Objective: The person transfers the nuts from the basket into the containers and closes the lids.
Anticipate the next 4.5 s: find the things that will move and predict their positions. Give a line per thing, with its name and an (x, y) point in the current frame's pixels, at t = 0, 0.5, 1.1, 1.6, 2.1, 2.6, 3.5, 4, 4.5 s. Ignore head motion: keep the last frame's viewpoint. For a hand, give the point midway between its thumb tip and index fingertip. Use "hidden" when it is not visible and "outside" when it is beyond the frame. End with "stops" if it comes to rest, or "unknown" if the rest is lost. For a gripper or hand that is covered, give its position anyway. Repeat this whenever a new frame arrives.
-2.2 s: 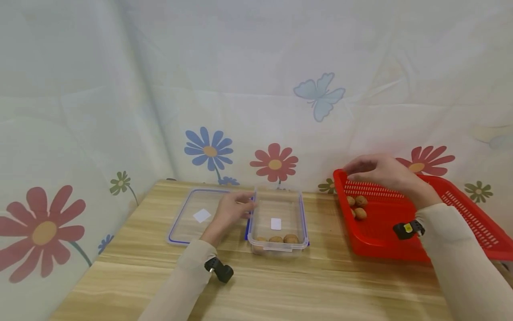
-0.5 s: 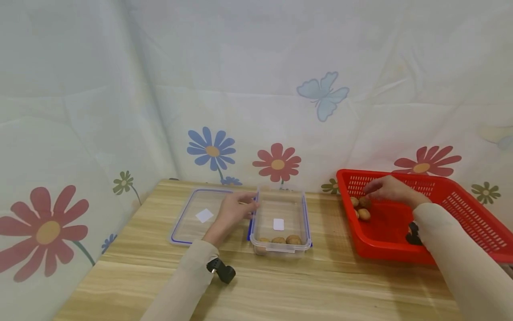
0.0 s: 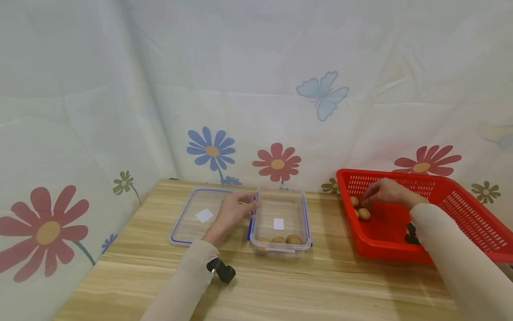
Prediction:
brown walnut: (366, 202) (367, 202) (367, 185) (358, 177) (341, 174) (322, 181) (290, 202) (277, 216) (268, 228)
right hand: (355, 199) (355, 198) (356, 182) (349, 173) (335, 172) (318, 180) (285, 199) (272, 213) (263, 224)

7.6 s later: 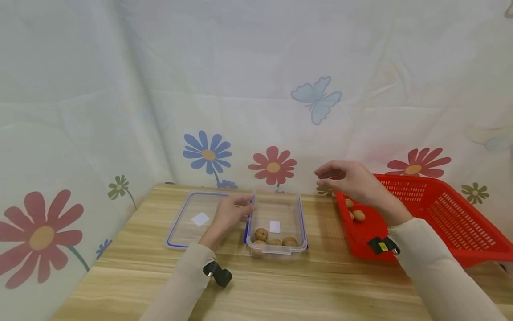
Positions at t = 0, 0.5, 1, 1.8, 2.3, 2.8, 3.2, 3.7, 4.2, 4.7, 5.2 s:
brown walnut: (358, 216) (358, 216) (358, 216) (358, 216) (358, 216) (359, 216) (359, 216) (358, 206) (360, 187) (353, 177) (340, 177)
right hand: (311, 180) (329, 174) (340, 176) (348, 192) (349, 204) (348, 211) (348, 213) (347, 204) (348, 186) (344, 176) (332, 176)

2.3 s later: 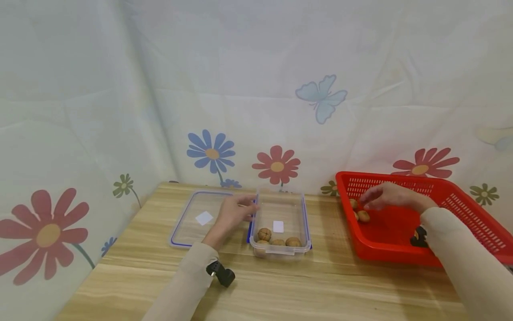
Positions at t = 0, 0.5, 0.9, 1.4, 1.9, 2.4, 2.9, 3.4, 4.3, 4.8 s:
brown walnut: (363, 216) (364, 216) (364, 217) (363, 207) (365, 187) (358, 177) (345, 177) (327, 187) (296, 204) (287, 215)
right hand: (354, 204) (352, 212) (352, 213) (351, 204) (353, 186) (349, 176) (337, 176) (320, 186) (290, 202) (281, 214)

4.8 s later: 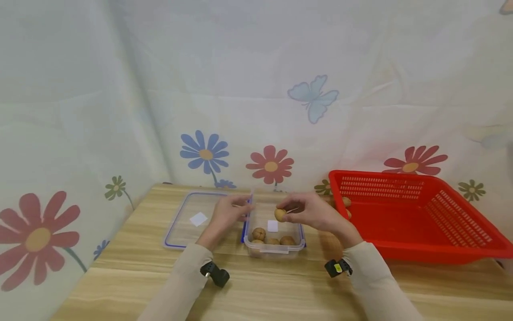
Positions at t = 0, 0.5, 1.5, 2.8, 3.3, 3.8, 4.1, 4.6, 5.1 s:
brown walnut: (281, 214) (276, 224) (272, 235) stops
right hand: (275, 213) (269, 222) (267, 228) (298, 185) (318, 171) (333, 168) (338, 173) (341, 181) (340, 188)

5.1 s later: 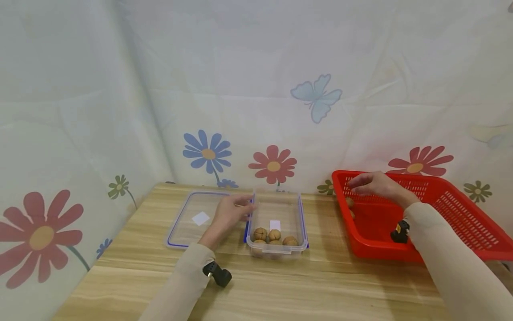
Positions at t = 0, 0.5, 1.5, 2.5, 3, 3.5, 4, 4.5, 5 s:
brown walnut: (350, 202) (350, 202) (352, 205) (354, 185) (348, 175) (329, 179) (309, 192) (294, 210) (289, 219)
right hand: (343, 188) (341, 193) (341, 203) (344, 182) (340, 173) (324, 177) (305, 190) (289, 207) (283, 217)

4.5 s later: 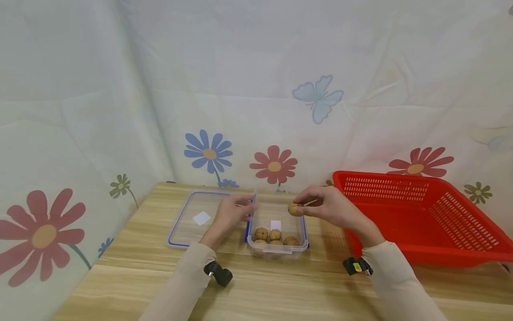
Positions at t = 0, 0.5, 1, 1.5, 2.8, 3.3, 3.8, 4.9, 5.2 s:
brown walnut: (295, 210) (290, 219) (287, 226) (286, 231) (290, 234) stops
right hand: (290, 207) (284, 217) (279, 225) (278, 229) (300, 192) (323, 177) (341, 178) (345, 204) (344, 208)

